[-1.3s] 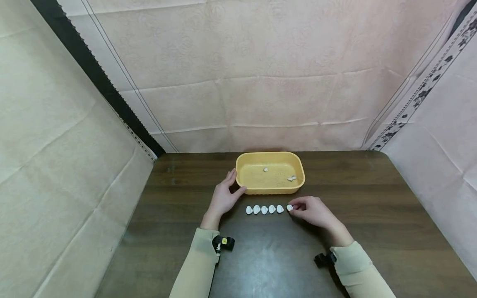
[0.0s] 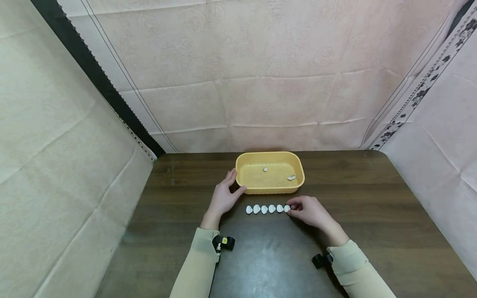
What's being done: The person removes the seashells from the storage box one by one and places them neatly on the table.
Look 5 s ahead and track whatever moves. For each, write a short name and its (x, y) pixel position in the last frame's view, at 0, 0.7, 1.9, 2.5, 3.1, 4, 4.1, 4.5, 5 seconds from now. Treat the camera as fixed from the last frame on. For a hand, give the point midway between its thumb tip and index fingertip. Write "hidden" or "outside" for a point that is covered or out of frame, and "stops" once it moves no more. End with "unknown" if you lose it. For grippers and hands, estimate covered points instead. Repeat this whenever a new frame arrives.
small white seashell: (265, 169) (265, 169) (265, 169) (265, 169) (264, 170) (265, 171) (266, 171) (271, 171) (289, 176)
right hand: (286, 209) (285, 207) (287, 208) (269, 171) (262, 170) (263, 174) (263, 174) (269, 174) (286, 177)

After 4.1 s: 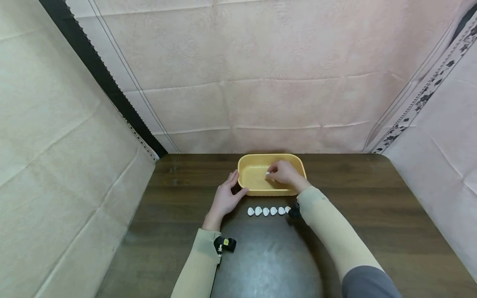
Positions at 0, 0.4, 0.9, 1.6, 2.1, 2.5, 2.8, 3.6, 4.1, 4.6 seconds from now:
small white seashell: (268, 173) (273, 173) (291, 179) (299, 198) (298, 206) (295, 208) stops
right hand: (265, 176) (271, 176) (288, 180) (297, 200) (295, 208) (293, 210) (293, 211) (292, 210) (299, 200) (293, 184)

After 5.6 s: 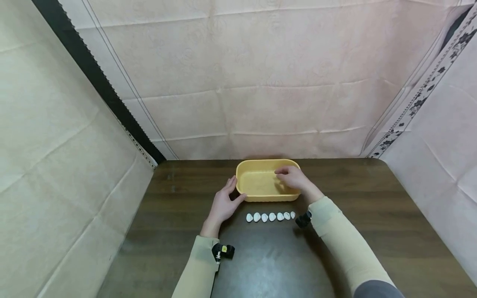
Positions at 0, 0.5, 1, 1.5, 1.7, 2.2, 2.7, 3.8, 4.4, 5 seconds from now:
small white seashell: hidden hidden hidden hidden hidden hidden (277, 187) (284, 178) (304, 193) (300, 210)
right hand: (274, 174) (273, 173) (274, 176) (271, 173) (272, 174) (277, 185) (275, 188) (282, 179) (301, 194) (298, 211)

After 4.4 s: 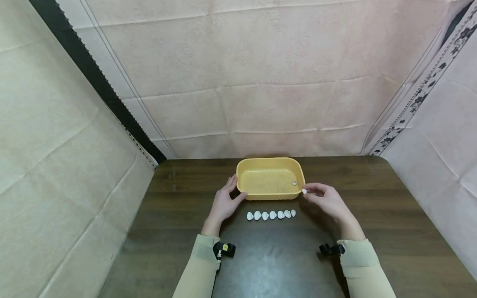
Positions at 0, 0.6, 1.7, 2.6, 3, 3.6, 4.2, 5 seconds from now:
small white seashell: (304, 191) (301, 208) (298, 212) stops
tiny white seashell: (294, 183) (294, 183) (294, 183) (294, 183) hidden hidden hidden (277, 183)
right hand: (302, 192) (299, 209) (297, 214) (300, 199) (282, 177) (279, 176) (274, 177) (274, 181)

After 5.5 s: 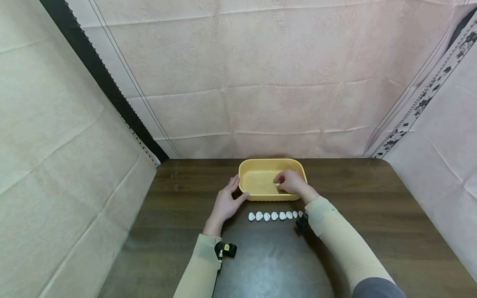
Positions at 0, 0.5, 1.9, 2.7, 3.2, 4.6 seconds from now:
tiny white seashell: (277, 185) hidden hidden (296, 178) (308, 207) hidden
right hand: (274, 185) (273, 185) (272, 185) (294, 177) (305, 205) unknown

